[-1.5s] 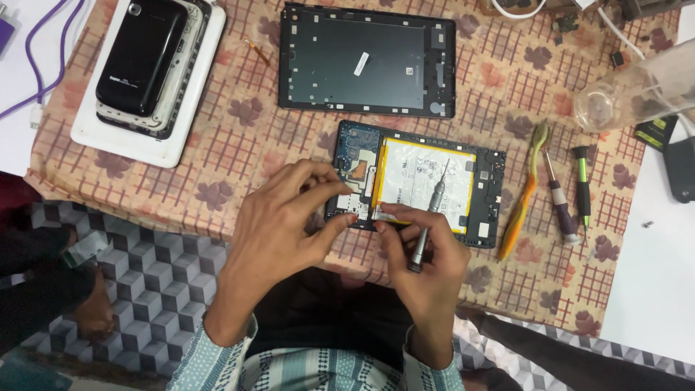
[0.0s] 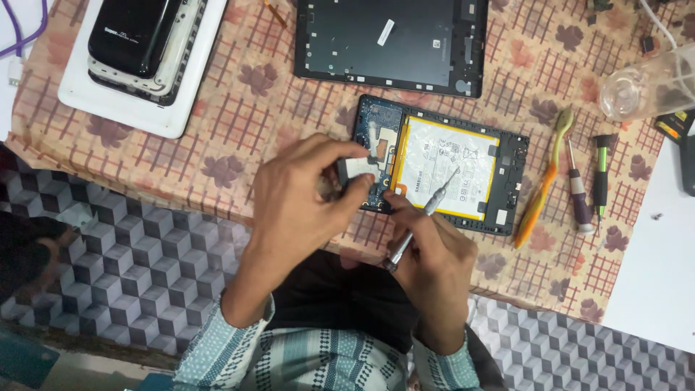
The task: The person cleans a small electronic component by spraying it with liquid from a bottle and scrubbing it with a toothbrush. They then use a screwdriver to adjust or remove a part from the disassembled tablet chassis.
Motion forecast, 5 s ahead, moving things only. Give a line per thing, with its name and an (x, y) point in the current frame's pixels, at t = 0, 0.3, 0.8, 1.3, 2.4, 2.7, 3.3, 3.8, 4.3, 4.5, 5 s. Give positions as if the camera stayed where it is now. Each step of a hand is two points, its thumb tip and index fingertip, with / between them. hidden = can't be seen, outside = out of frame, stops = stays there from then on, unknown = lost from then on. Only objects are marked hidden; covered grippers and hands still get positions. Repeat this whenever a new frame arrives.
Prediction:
silver precision screwdriver: (421, 217) (408, 237) (389, 231) (412, 224) (428, 225) (421, 227) (425, 230) (428, 233) (432, 229) (422, 228) (418, 211)
small metal-shielded board with flex cable: (359, 168) (369, 177) (364, 177) (364, 172) (362, 170) (362, 167) (373, 185) (372, 188) (364, 179) (367, 185) (374, 198)
left hand: (364, 177)/(361, 152) (374, 190)/(372, 160) (372, 190)/(368, 156) (372, 193)/(367, 156) (375, 195)/(370, 149) (359, 192)/(368, 138) (341, 199)/(378, 158) (367, 209)/(382, 174) (358, 211)/(381, 177) (368, 213)/(375, 184) (359, 176)/(381, 163)
right hand: (398, 226)/(400, 221) (406, 247)/(402, 247) (384, 252)/(384, 251) (400, 255)/(395, 227) (400, 242)/(406, 236) (408, 244)/(398, 217) (401, 238)/(401, 231) (391, 244)/(402, 233) (388, 239)/(402, 229) (397, 239)/(396, 224) (390, 218)/(397, 214)

